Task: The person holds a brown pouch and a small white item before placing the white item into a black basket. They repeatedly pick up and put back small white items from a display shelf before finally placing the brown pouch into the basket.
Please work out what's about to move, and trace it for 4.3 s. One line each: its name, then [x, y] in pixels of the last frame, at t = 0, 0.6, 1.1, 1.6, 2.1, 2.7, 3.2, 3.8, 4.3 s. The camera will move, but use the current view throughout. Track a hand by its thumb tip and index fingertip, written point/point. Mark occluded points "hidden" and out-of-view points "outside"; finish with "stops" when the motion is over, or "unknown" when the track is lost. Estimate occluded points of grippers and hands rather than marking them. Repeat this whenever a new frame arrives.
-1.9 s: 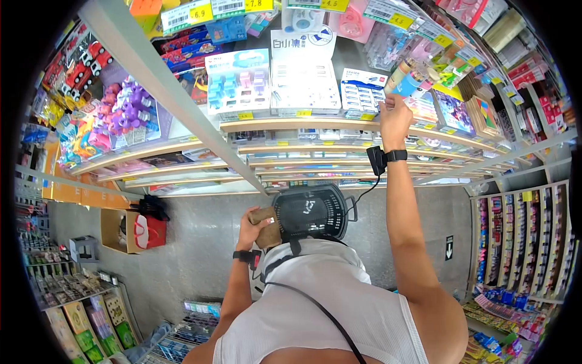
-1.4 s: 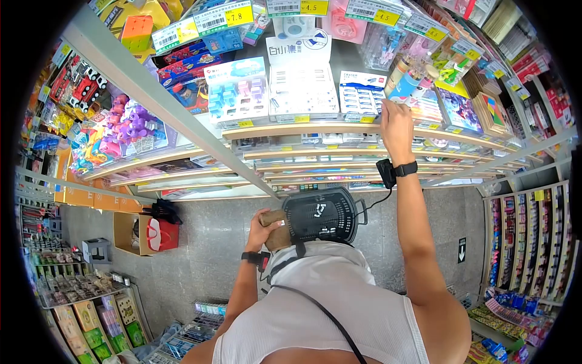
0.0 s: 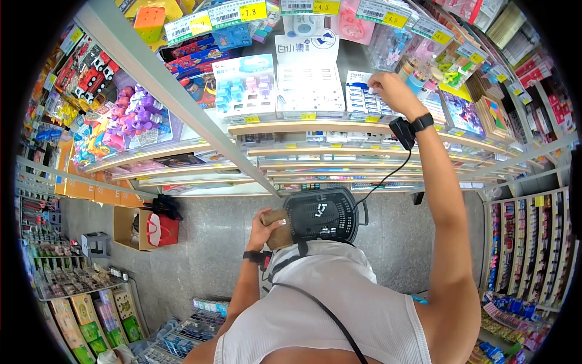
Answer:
brown pouch: [277, 228] [274, 230] [274, 230] [276, 230] [275, 231] [274, 233] [273, 232] [255, 229] hidden
small white eraser with blue sleeve: [371, 88] [369, 90] [370, 95] [375, 104] [373, 92] [371, 95] [370, 94] [284, 96] [383, 91]
left hand: [282, 220]/[273, 207] [279, 222]/[269, 209] [279, 221]/[269, 209] [281, 221]/[271, 208] [280, 222]/[271, 210] [279, 223]/[269, 211] [277, 223]/[266, 211] [260, 223]/[254, 210] unknown
right hand: [378, 86]/[373, 83] [372, 91]/[368, 86] [371, 97]/[369, 92] [374, 110]/[373, 107] [373, 95]/[372, 90] [371, 98]/[369, 91] [368, 96]/[366, 89] [280, 102]/[290, 92] [376, 94]/[376, 86]

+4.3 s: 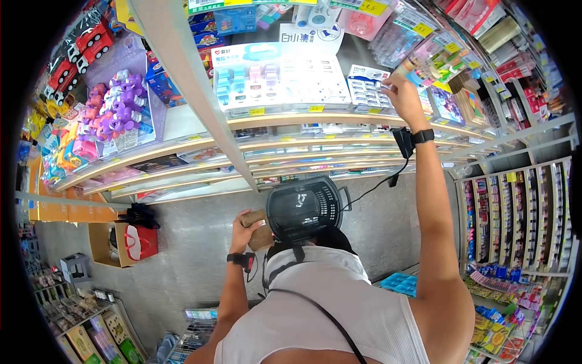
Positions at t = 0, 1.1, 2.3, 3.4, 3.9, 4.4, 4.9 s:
small white eraser with blue sleeve: [387, 86] [295, 89] [377, 94] [362, 89] [384, 103] [362, 134] [336, 168]
right hand: [380, 88]/[380, 81] [296, 90]/[300, 86] [372, 97]/[371, 92] [360, 92]/[357, 83] [382, 102]/[378, 97] [375, 110]/[374, 103] [365, 146]/[369, 139]

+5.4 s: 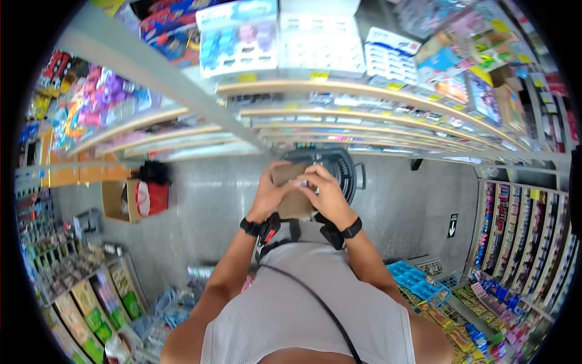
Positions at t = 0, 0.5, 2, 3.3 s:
brown pouch: [293, 193] [330, 154] [300, 182] [322, 183]
small white eraser with blue sleeve: [305, 184] [342, 160] [403, 50] hidden
left hand: [300, 181]/[291, 162] [338, 159]/[327, 138] [293, 165]/[285, 153] [321, 165]/[315, 152]
right hand: [301, 187]/[301, 177] [340, 165]/[341, 154] [407, 55]/[406, 55] [507, 317]/[510, 303]

